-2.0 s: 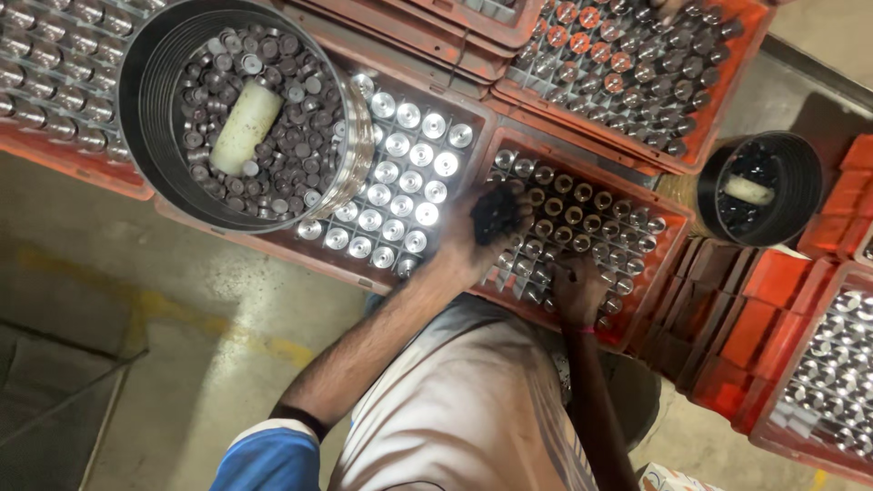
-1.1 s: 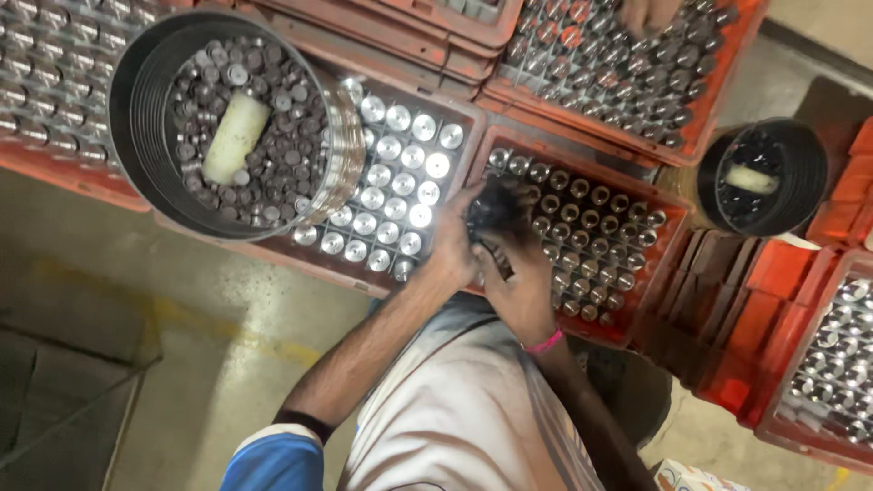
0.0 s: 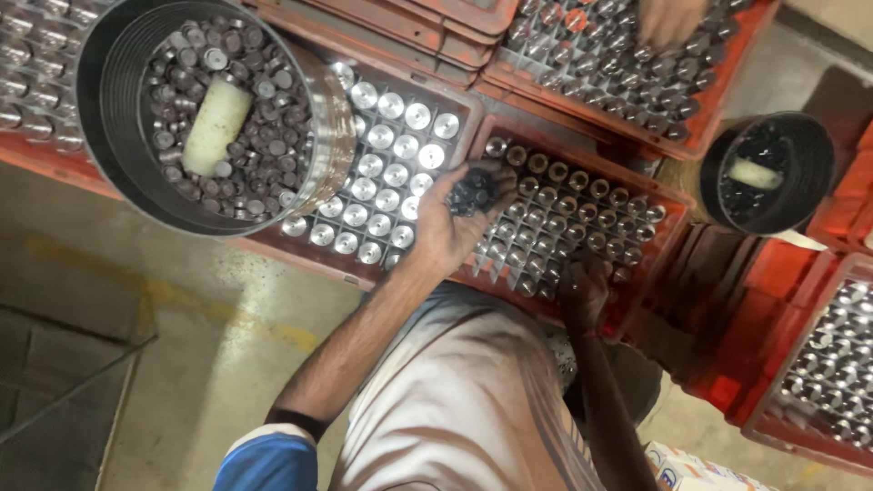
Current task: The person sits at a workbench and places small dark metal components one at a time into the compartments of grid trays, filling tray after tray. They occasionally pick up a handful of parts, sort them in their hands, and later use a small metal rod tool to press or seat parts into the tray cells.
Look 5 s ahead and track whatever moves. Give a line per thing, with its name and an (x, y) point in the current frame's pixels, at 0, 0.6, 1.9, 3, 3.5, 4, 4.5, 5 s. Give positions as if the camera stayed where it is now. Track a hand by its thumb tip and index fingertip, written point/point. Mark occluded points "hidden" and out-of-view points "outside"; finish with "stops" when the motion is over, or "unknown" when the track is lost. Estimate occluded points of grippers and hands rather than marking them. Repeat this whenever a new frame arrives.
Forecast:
handful of small black caps: (472, 192) (482, 200) (470, 190) (483, 203) (484, 203) (486, 208) (471, 217) (470, 212)
left hand: (462, 168)/(491, 167) (475, 176)/(506, 168) (463, 162)/(497, 163) (474, 178)/(509, 174) (481, 177)/(513, 180) (484, 184)/(516, 185) (467, 191)/(499, 182) (469, 184)/(506, 180)
right hand: (571, 265)/(570, 268) (488, 218)/(495, 196) (585, 267)/(584, 266) (513, 223)/(519, 215) (611, 267)/(611, 262) (618, 262)/(623, 262) (493, 235)/(504, 228) (640, 279)/(642, 271)

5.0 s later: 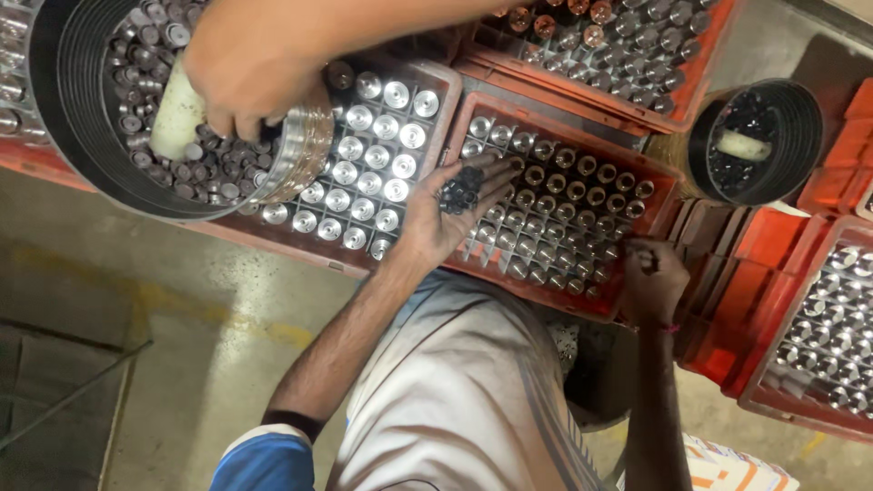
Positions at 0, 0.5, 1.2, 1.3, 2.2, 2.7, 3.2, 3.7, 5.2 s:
handful of small black caps: (460, 191) (461, 193) (458, 196) (457, 196) (433, 196) (410, 188) (409, 183) (419, 193) (428, 209)
left hand: (457, 162)/(494, 156) (457, 165)/(491, 161) (456, 168)/(488, 163) (451, 167)/(485, 162) (418, 170)/(454, 161) (393, 168)/(425, 159) (393, 158)/(431, 147) (403, 166)/(443, 163) (412, 184)/(451, 177)
right hand: (634, 250)/(635, 242) (626, 254)/(623, 248) (619, 232)/(623, 220) (588, 217)/(593, 208) (465, 224)/(469, 208) (429, 206)/(435, 174) (458, 197)/(467, 191) (437, 224)/(443, 213) (537, 289)/(538, 276)

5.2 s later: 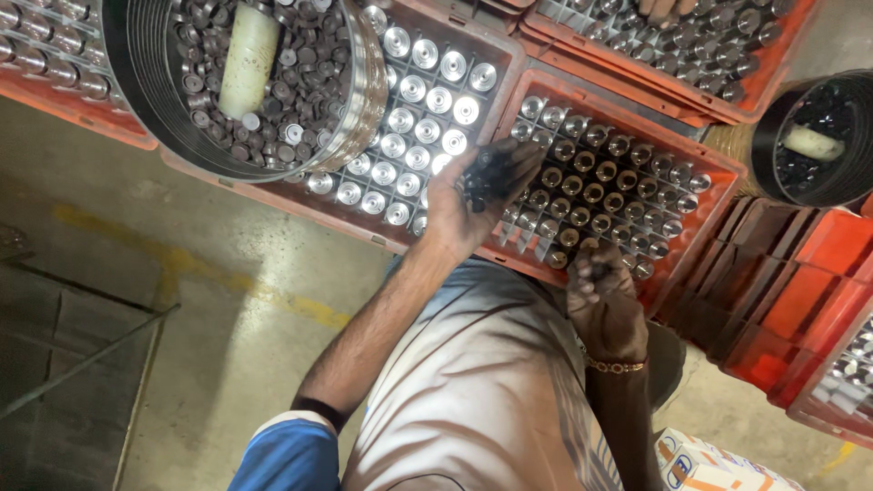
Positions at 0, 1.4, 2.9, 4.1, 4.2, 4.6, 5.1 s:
right hand: (597, 271)/(599, 257) (531, 223)/(540, 214) (487, 219)/(496, 209) (529, 222)/(532, 216) (529, 221)/(530, 217) (487, 216)/(486, 199) (540, 216)/(551, 205)

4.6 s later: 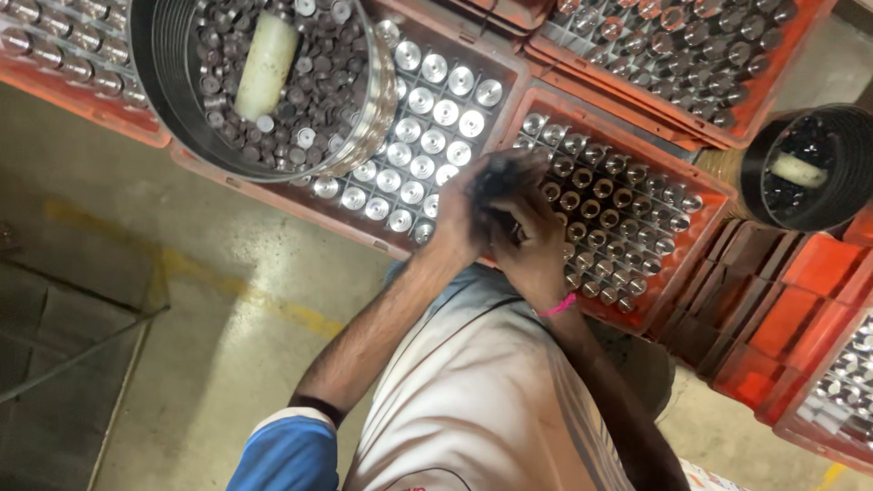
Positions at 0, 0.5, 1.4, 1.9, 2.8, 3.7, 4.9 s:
handful of small black caps: (495, 185) (505, 171) (508, 153) (501, 182) (519, 166) (517, 181) (516, 182)
left hand: (485, 157)/(525, 154) (488, 145)/(520, 141) (493, 131)/(522, 128) (497, 146)/(530, 146) (507, 145)/(540, 148) (515, 153)/(551, 149) (517, 154)/(551, 158)
right hand: (492, 220)/(492, 203) (542, 223)/(552, 213) (538, 256)/(547, 241) (514, 193)/(511, 159) (571, 254)/(577, 247) (552, 182)/(551, 160) (603, 259)/(604, 253)

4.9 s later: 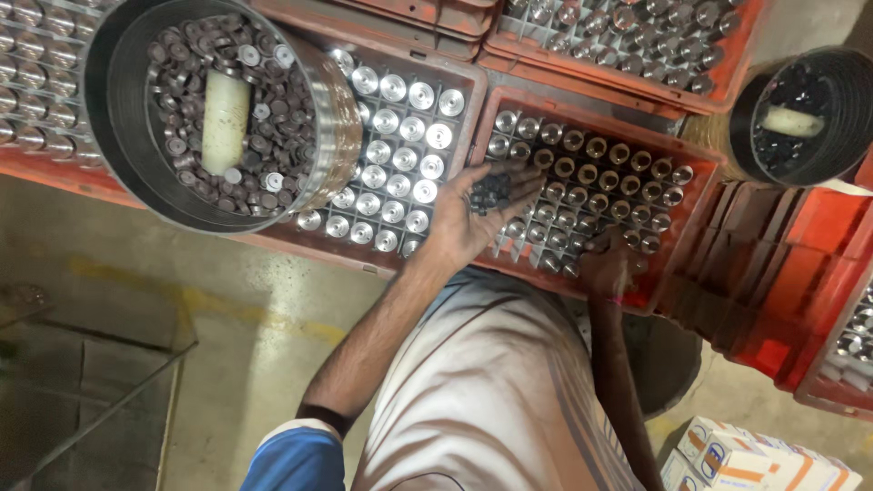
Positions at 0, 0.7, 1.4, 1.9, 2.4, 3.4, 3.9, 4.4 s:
handful of small black caps: (490, 192) (494, 205) (492, 194) (507, 200) (498, 204) (510, 193) (523, 188) (516, 195)
left hand: (485, 165)/(521, 163) (485, 187)/(517, 188) (494, 167)/(526, 171) (511, 171)/(546, 177) (500, 175)/(523, 176) (514, 165)/(546, 172) (529, 158)/(562, 164) (522, 168)/(555, 173)
right hand: (597, 247)/(597, 240) (565, 226)/(572, 208) (609, 248)/(615, 245) (591, 212)/(599, 211) (518, 202)/(523, 181) (623, 254)/(630, 250) (646, 228)/(649, 220) (549, 213)/(555, 205)

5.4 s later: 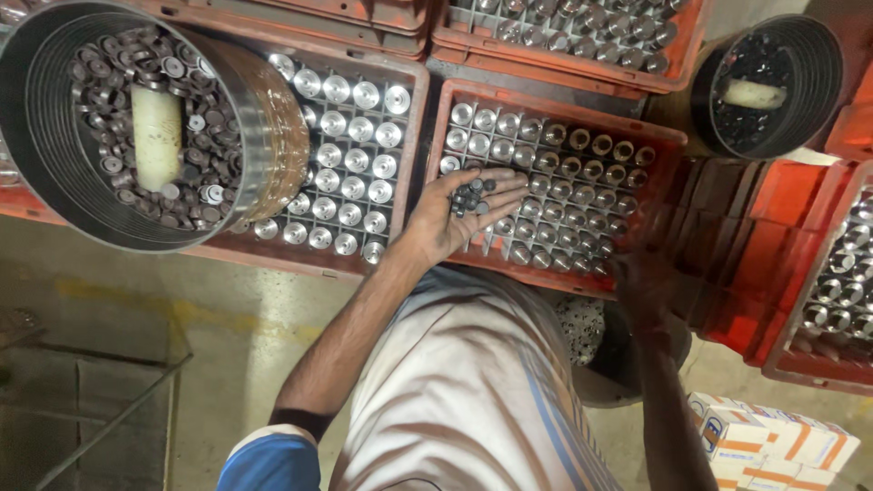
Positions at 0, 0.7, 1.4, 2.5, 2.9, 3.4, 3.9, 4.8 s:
handful of small black caps: (469, 196) (475, 200) (476, 218) (463, 206) (456, 195) (464, 214) (472, 211) (487, 213)
left hand: (473, 169)/(510, 175) (478, 172)/(514, 176) (481, 197)/(506, 197) (473, 180)/(507, 187) (464, 167)/(501, 173) (468, 191)/(506, 191) (479, 186)/(514, 190) (496, 184)/(518, 195)
right hand: (607, 265)/(614, 262) (622, 263)/(619, 261) (495, 220)/(503, 214) (509, 265)/(522, 262) (517, 253)/(523, 249) (478, 235)/(489, 223) (533, 267)/(542, 263) (512, 219)/(511, 206)

